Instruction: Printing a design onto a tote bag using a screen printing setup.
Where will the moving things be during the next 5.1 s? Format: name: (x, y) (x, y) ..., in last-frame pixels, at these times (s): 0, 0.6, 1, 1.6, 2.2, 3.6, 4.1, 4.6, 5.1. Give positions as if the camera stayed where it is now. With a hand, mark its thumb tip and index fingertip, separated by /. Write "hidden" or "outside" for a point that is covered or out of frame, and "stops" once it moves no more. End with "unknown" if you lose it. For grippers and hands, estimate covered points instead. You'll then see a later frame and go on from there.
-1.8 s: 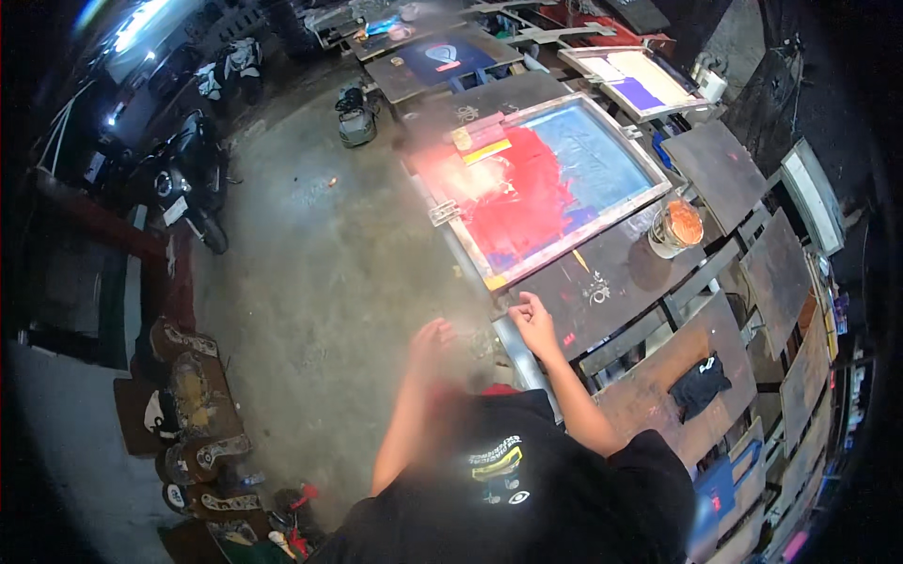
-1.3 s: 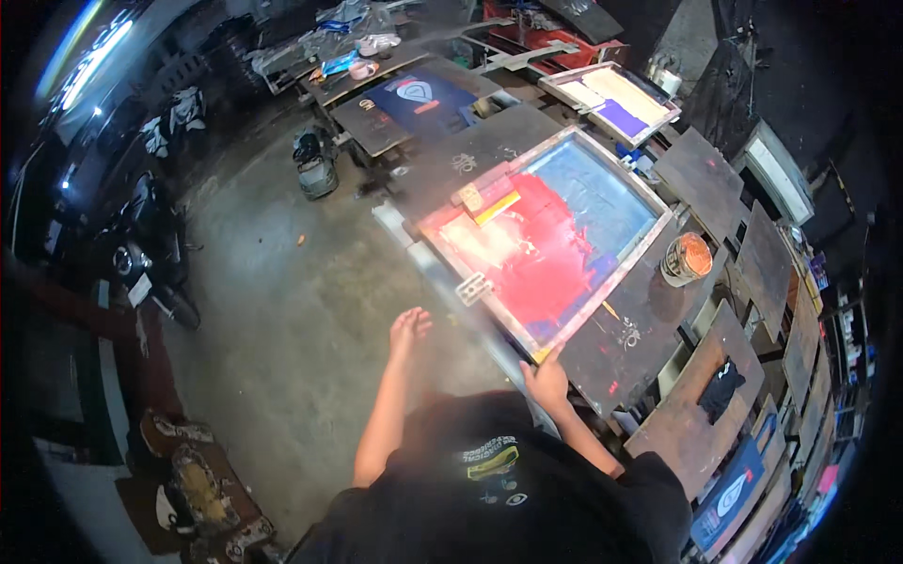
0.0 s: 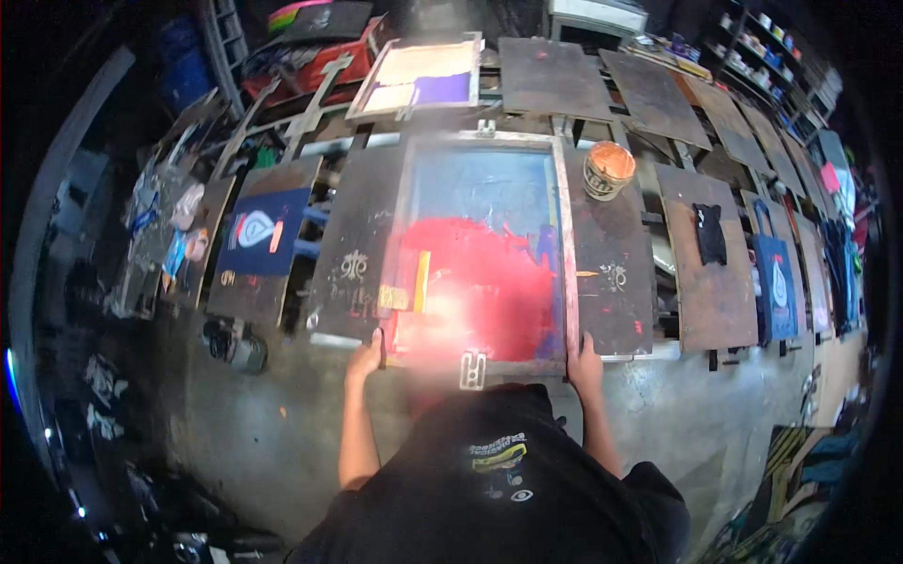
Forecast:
screen printing frame with red ink: (480, 248) (476, 248) (459, 244) (501, 242) (705, 412) (787, 368) (802, 329) (798, 300) (797, 279)
left hand: (378, 329)/(370, 346) (349, 308)/(371, 328) (345, 293)/(374, 300) (342, 276)/(362, 282) (568, 357)/(574, 363) (743, 307)/(735, 314) (755, 310)/(747, 315) (760, 311)/(753, 314) (763, 308)/(753, 310)
right hand: (572, 340)/(587, 335) (601, 321)/(585, 320) (547, 337)/(551, 334) (537, 415)/(554, 399) (644, 539)/(659, 527) (751, 455)/(753, 449) (786, 415)/(787, 407) (803, 367)/(800, 360) (810, 336)/(807, 332)

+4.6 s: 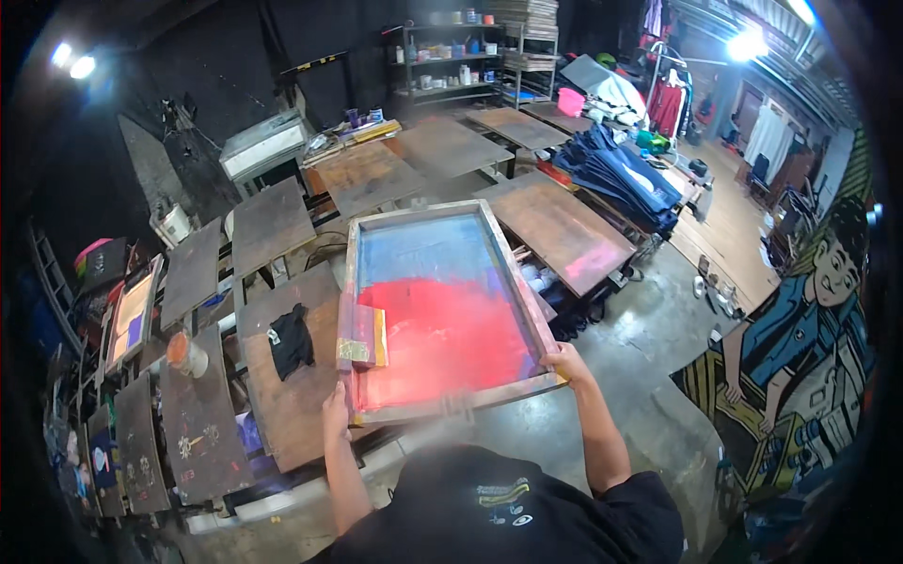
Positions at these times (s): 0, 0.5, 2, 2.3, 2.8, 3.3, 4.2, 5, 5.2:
screen printing frame with red ink: (439, 306) (434, 284) (444, 288) (443, 290) (445, 287) (444, 291) (443, 280) stops
wooden squeegee with yellow blade: (361, 334) (361, 334) (361, 334) (361, 334) (361, 334) (361, 334) (418, 319) (444, 304) (433, 304)
left hand: (339, 382)/(351, 384) (360, 369)/(369, 373) (395, 384)/(398, 386) (400, 389)/(397, 393) (404, 385)/(402, 387) (414, 380)/(408, 381) (399, 395)/(403, 396) (422, 303)/(414, 293) (429, 288)/(430, 269)
right hand: (542, 359)/(537, 352) (541, 307)/(538, 304) (544, 303)/(535, 294) (545, 303)/(537, 294) (542, 305)/(535, 295) (543, 300)/(546, 290) (408, 346)/(418, 322) (458, 301)/(463, 299) (447, 294)/(454, 289)

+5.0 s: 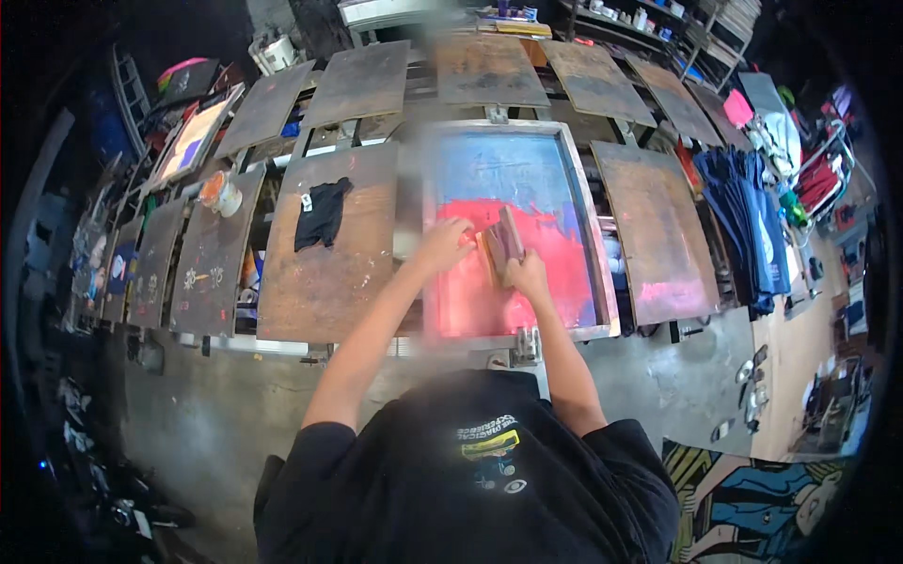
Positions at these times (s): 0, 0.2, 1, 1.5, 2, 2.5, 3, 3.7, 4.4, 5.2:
wooden squeegee with yellow blade: (501, 247) (497, 241) (479, 236) (457, 233) (460, 261) (471, 221) (472, 264) (474, 285) (474, 296) (472, 274)
left hand: (469, 244)/(466, 228) (486, 231)/(498, 210) (467, 227)/(479, 219) (449, 233)/(452, 212) (448, 267)/(442, 250) (461, 228)/(455, 211) (456, 269)/(455, 248) (462, 299)/(457, 281) (461, 310)/(458, 294) (464, 285)/(455, 256)
right hand: (512, 258)/(520, 256) (504, 245)/(516, 241) (492, 252)/(501, 237) (475, 227)/(477, 218) (478, 263)/(464, 241) (494, 229)/(483, 206) (486, 273)/(482, 249) (502, 292)/(499, 282) (506, 294)/(507, 291) (495, 285)/(494, 257)

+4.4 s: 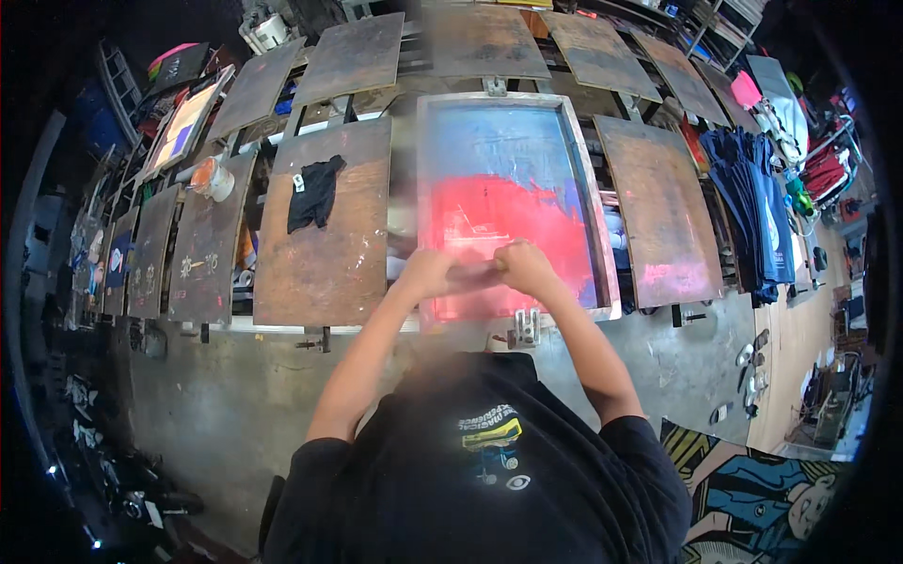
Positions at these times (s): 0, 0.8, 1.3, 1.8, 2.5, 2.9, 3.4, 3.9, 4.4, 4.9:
wooden squeegee with yellow blade: (471, 275) (468, 251) (471, 265) (461, 237) (460, 249) (464, 254) (468, 267) (468, 269) (467, 269) (463, 247)
left hand: (457, 289)/(454, 272) (461, 262)/(452, 233) (460, 279)/(452, 248) (454, 251)/(445, 222) (454, 257)/(442, 229) (454, 266)/(447, 236) (459, 280)/(446, 251) (459, 284)/(447, 253) (459, 284)/(448, 254) (455, 257)/(442, 230)
right hand: (504, 272)/(505, 269) (493, 262)/(492, 234) (495, 279)/(493, 253) (479, 242)/(485, 221) (483, 250)/(484, 229) (489, 262)/(485, 237) (494, 272)/(490, 251) (493, 277)/(487, 254) (491, 277)/(489, 253) (487, 254)/(488, 236)

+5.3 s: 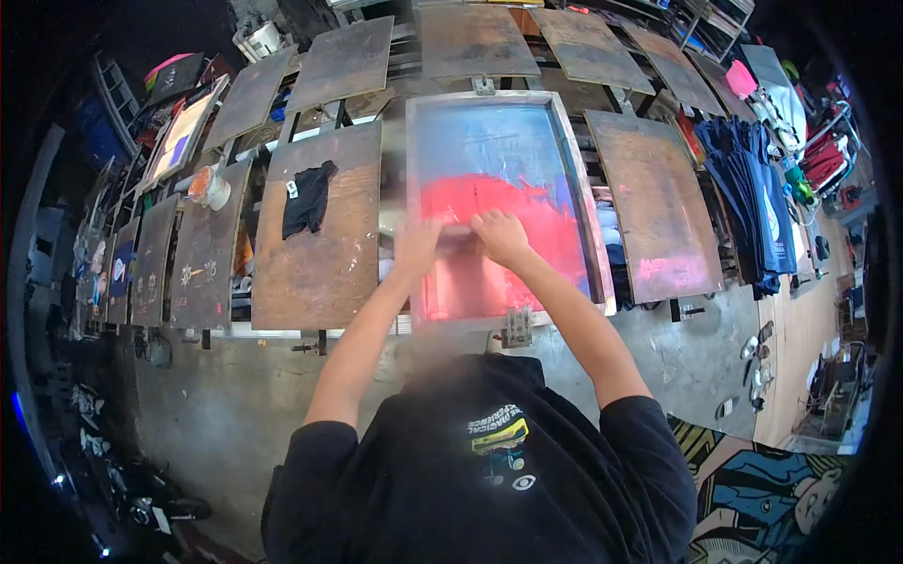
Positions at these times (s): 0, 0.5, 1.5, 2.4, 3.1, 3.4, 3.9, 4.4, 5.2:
wooden squeegee with yellow blade: (456, 240) (477, 245) (447, 230) (413, 304) (419, 305) (420, 303) (432, 293) (497, 266) (498, 272)
left hand: (449, 255)/(437, 232) (455, 277)/(455, 268) (436, 274)/(420, 248) (362, 305)/(382, 252) (372, 306)/(389, 259) (372, 303)/(394, 259) (384, 282)/(400, 250) (460, 247)/(467, 233) (464, 253)/(466, 240)
right hand: (478, 246)/(479, 230) (519, 243)/(518, 244) (490, 264)/(502, 256) (482, 283)/(479, 225) (479, 287)/(479, 228) (485, 283)/(483, 227) (650, 257)/(599, 226) (648, 300)/(640, 307) (634, 298)/(640, 303)

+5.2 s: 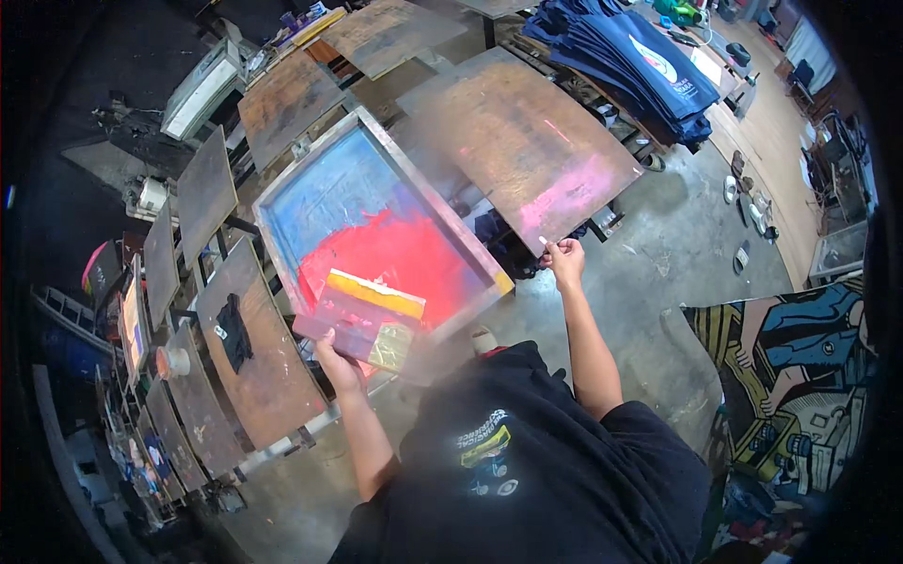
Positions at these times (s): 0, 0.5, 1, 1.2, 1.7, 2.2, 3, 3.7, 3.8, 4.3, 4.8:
wooden squeegee with yellow blade: (367, 324) (354, 334) (313, 361) (297, 357) (344, 330) (376, 329) (345, 297) (375, 333) (376, 333) (378, 337) (342, 307)
left hand: (322, 332)/(327, 314) (322, 366)/(319, 351) (295, 390)/(285, 369) (295, 379)/(287, 363) (334, 358)/(338, 347) (370, 345)/(355, 318) (345, 314)/(325, 294) (369, 354)/(362, 337) (371, 356)/(364, 338) (378, 363)/(367, 345) (331, 327)/(327, 306)
right hand: (548, 242)/(558, 243) (548, 239)/(552, 235) (392, 291)/(394, 289) (349, 355)/(341, 349) (375, 325)/(374, 319) (401, 328)/(378, 302) (363, 290)/(352, 276) (395, 335)/(386, 324) (395, 334)/(388, 324) (398, 336)/(393, 329) (367, 289)/(357, 281)

